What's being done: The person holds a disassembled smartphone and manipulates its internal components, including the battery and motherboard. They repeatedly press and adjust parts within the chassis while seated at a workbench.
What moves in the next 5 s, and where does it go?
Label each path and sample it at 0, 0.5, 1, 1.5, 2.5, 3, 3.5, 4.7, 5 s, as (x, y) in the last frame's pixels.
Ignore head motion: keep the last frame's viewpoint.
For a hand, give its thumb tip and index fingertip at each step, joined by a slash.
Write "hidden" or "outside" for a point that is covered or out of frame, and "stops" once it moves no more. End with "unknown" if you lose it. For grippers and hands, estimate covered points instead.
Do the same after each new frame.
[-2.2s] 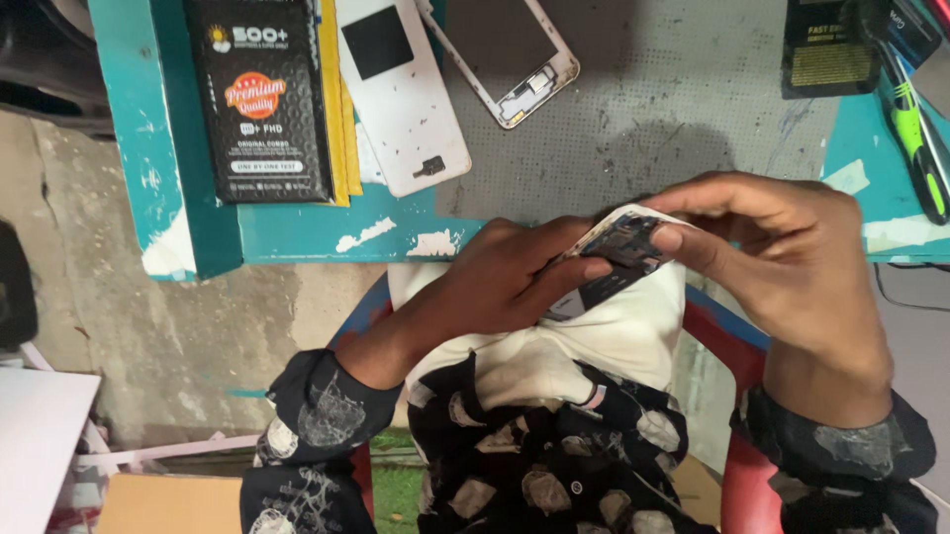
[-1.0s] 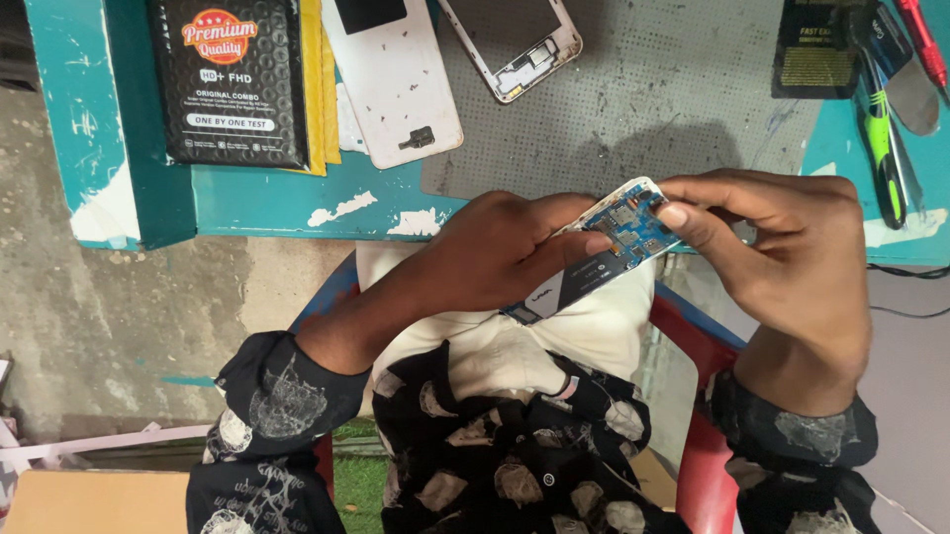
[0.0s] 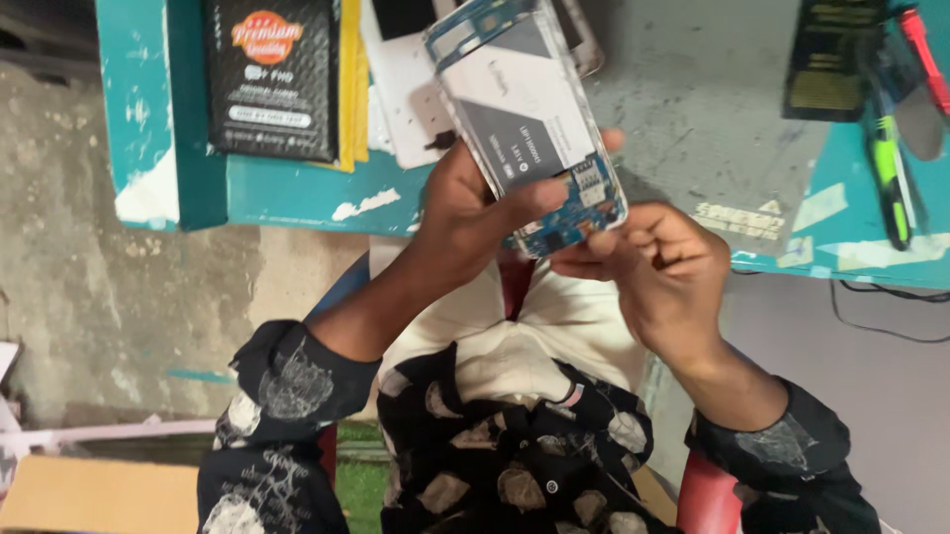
opened smartphone with battery and blue motherboard: (522, 119) (533, 136) (538, 138) (548, 140) (551, 142) (547, 146) (557, 145) (650, 177) (630, 167)
left hand: (540, 194)/(554, 150) (561, 189)/(570, 144) (568, 192)/(578, 149) (578, 198)/(594, 161) (579, 193)/(587, 153) (576, 192)/(574, 136) (582, 204)/(591, 157) (596, 238)/(599, 164) (588, 243)/(586, 166)
right hand: (615, 232)/(609, 224) (594, 233)/(621, 224) (598, 230)/(613, 216) (600, 228)/(613, 218) (604, 225)/(617, 215) (594, 232)/(614, 213) (592, 237)/(612, 216) (603, 215)/(614, 230) (600, 217)/(618, 208)

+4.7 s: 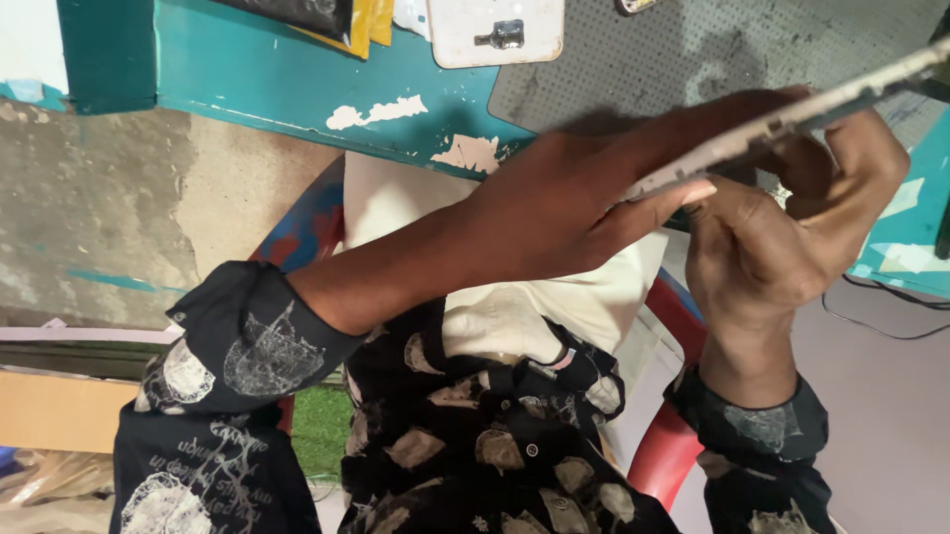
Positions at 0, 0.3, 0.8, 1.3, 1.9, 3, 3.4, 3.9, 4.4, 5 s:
opened smartphone with battery and blue motherboard: (779, 126) (764, 107) (715, 220) (683, 230) (727, 250) (680, 206) (657, 187) (707, 228) (755, 220) (621, 27)
left hand: (684, 198)/(733, 95) (675, 202)/(715, 95) (664, 216)/(717, 155) (666, 223)/(733, 145) (670, 242)/(751, 167) (666, 233)/(735, 134) (709, 193)/(760, 123) (600, 183)/(642, 144) (683, 202)/(759, 164) (670, 131)/(714, 78)
right hand: (680, 166)/(690, 187) (683, 168)/(718, 161) (704, 212)/(716, 113) (745, 213)/(717, 105) (716, 180)/(714, 92) (765, 174)/(728, 89) (764, 160)/(707, 93) (788, 206)/(709, 134) (775, 184)/(711, 134) (777, 137)/(764, 85)

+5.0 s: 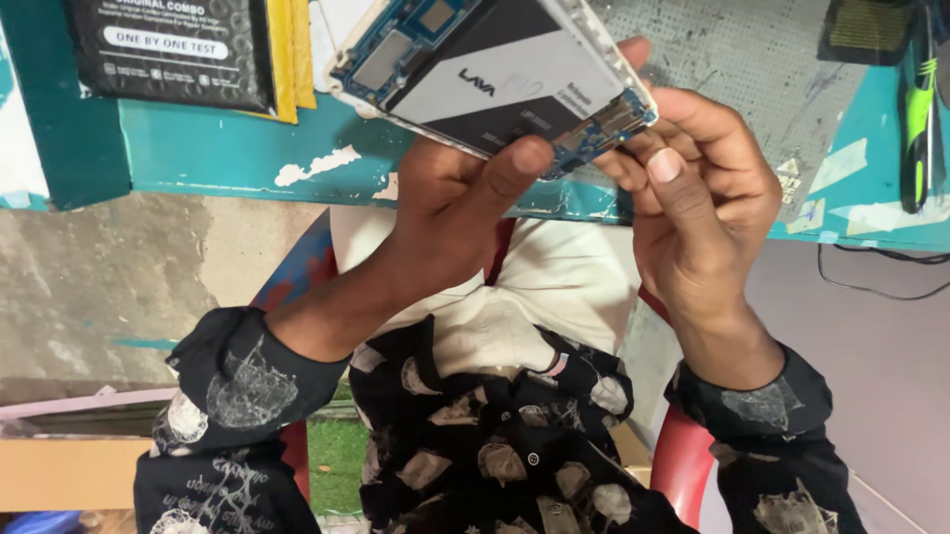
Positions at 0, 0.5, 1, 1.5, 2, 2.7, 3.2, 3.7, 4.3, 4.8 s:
opened smartphone with battery and blue motherboard: (505, 82) (512, 73) (533, 76) (537, 78) (541, 77) (562, 89) (569, 99) (570, 104) (546, 84) (541, 79)
left hand: (545, 167)/(585, 114) (541, 158)/(586, 91) (558, 156)/(598, 95) (573, 168)/(613, 106) (572, 168)/(607, 105) (583, 180)/(609, 123) (585, 194)/(590, 168) (585, 195)/(596, 171) (573, 164)/(592, 98) (557, 146)/(589, 95)
right hand: (669, 152)/(654, 107) (701, 130)/(705, 154) (670, 146)/(675, 96) (665, 147)/(676, 109) (665, 141)/(672, 106) (662, 133)/(659, 110) (661, 128)/(654, 116) (655, 135)/(656, 110) (662, 143)/(661, 110) (634, 174)/(663, 145)

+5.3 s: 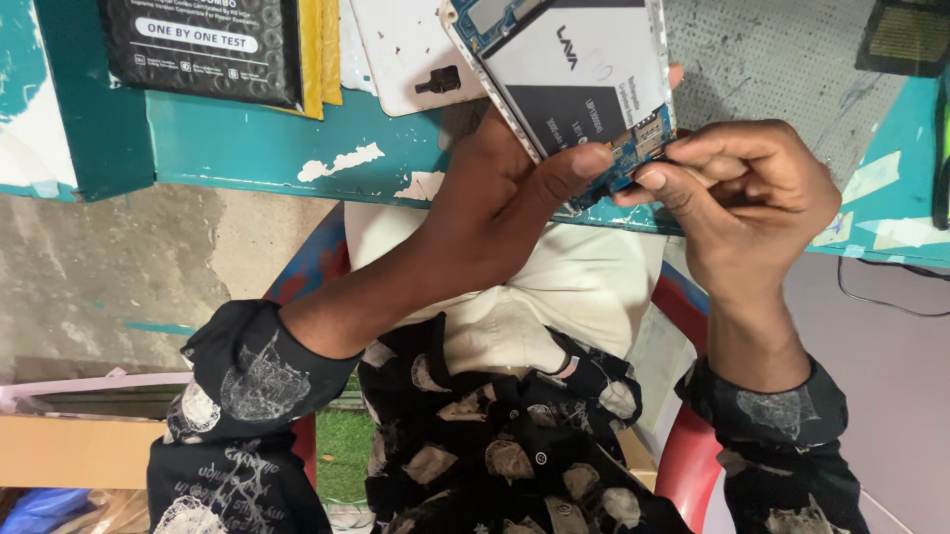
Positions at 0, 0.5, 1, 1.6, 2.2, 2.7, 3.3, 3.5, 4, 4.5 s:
opened smartphone with battery and blue motherboard: (576, 82) (583, 81) (613, 93) (609, 97) (577, 86) (578, 87) (582, 95) (585, 96) (604, 97) (617, 96)
left hand: (599, 156)/(624, 103) (598, 162)/(621, 101) (605, 186)/(604, 132) (602, 188)/(597, 140) (583, 141)/(601, 84) (579, 140)/(599, 86) (580, 141)/(600, 77) (578, 146)/(602, 85) (574, 169)/(607, 103) (578, 166)/(615, 133)
right hand: (660, 159)/(691, 146) (658, 158)/(686, 142) (664, 152)/(681, 154) (661, 146)/(679, 155) (653, 172)/(693, 155) (647, 176)/(692, 166) (640, 197)/(693, 171) (644, 203)/(692, 176) (676, 190)/(704, 165) (734, 164)/(752, 146)

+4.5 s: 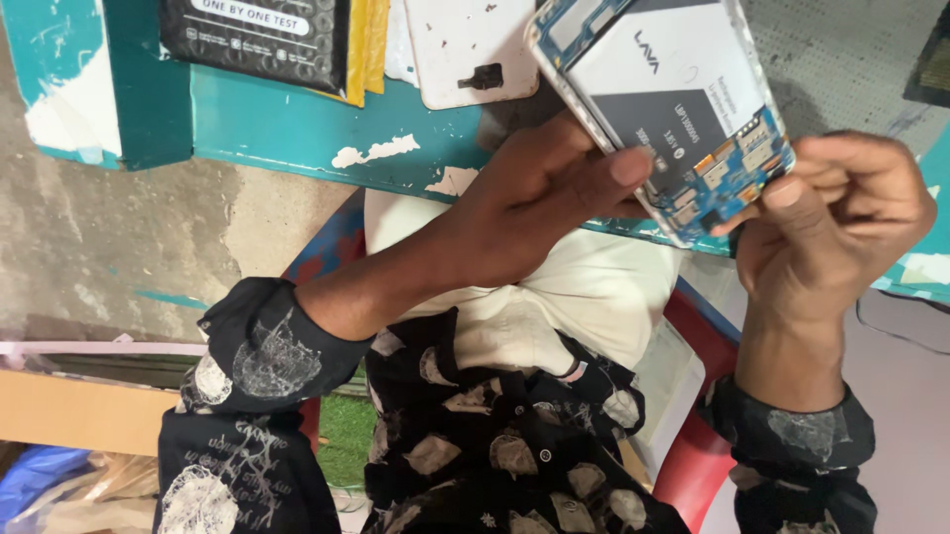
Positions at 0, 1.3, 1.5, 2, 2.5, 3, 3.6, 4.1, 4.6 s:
opened smartphone with battery and blue motherboard: (665, 104) (667, 95) (706, 137) (726, 177) (720, 160) (719, 176) (708, 185) (726, 180) (715, 192)
left hand: (625, 173)/(663, 142) (650, 204)/(685, 169) (664, 275)/(714, 149) (700, 247)/(721, 237) (659, 225)/(673, 192) (641, 246)/(660, 188) (642, 252)/(645, 208) (677, 228)/(695, 198) (671, 232)/(696, 198)
right hand: (779, 180)/(799, 163) (734, 180)/(759, 141) (823, 160)/(834, 121) (852, 138)/(853, 124) (815, 173)/(805, 125) (780, 183)/(787, 144) (781, 179)/(781, 148) (791, 174)/(782, 126) (789, 176)/(778, 132)

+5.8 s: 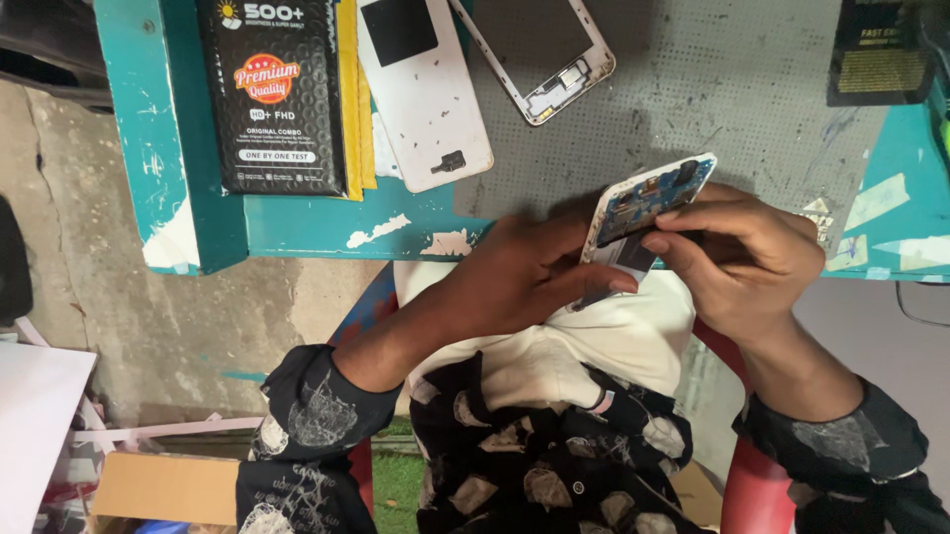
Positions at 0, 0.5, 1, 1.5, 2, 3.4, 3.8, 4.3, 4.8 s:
green and black brush: (943, 131) (943, 131) hidden hidden hidden (850, 229) (770, 240) (760, 244) (762, 234)
left hand: (619, 288)/(630, 237) (622, 294)/(636, 228) (619, 287)/(634, 240) (620, 286)/(635, 237) (617, 255)/(626, 241) (618, 243)/(613, 237) (621, 248)/(617, 231) (620, 262)/(625, 230) (626, 270)/(632, 237)
right hand: (653, 235)/(676, 215) (669, 225)/(680, 232) (673, 218)/(680, 233) (673, 218)/(680, 230) (662, 224)/(671, 231) (806, 218)/(790, 202) (737, 238)/(693, 223) (733, 249)/(676, 237) (732, 240)/(685, 242)

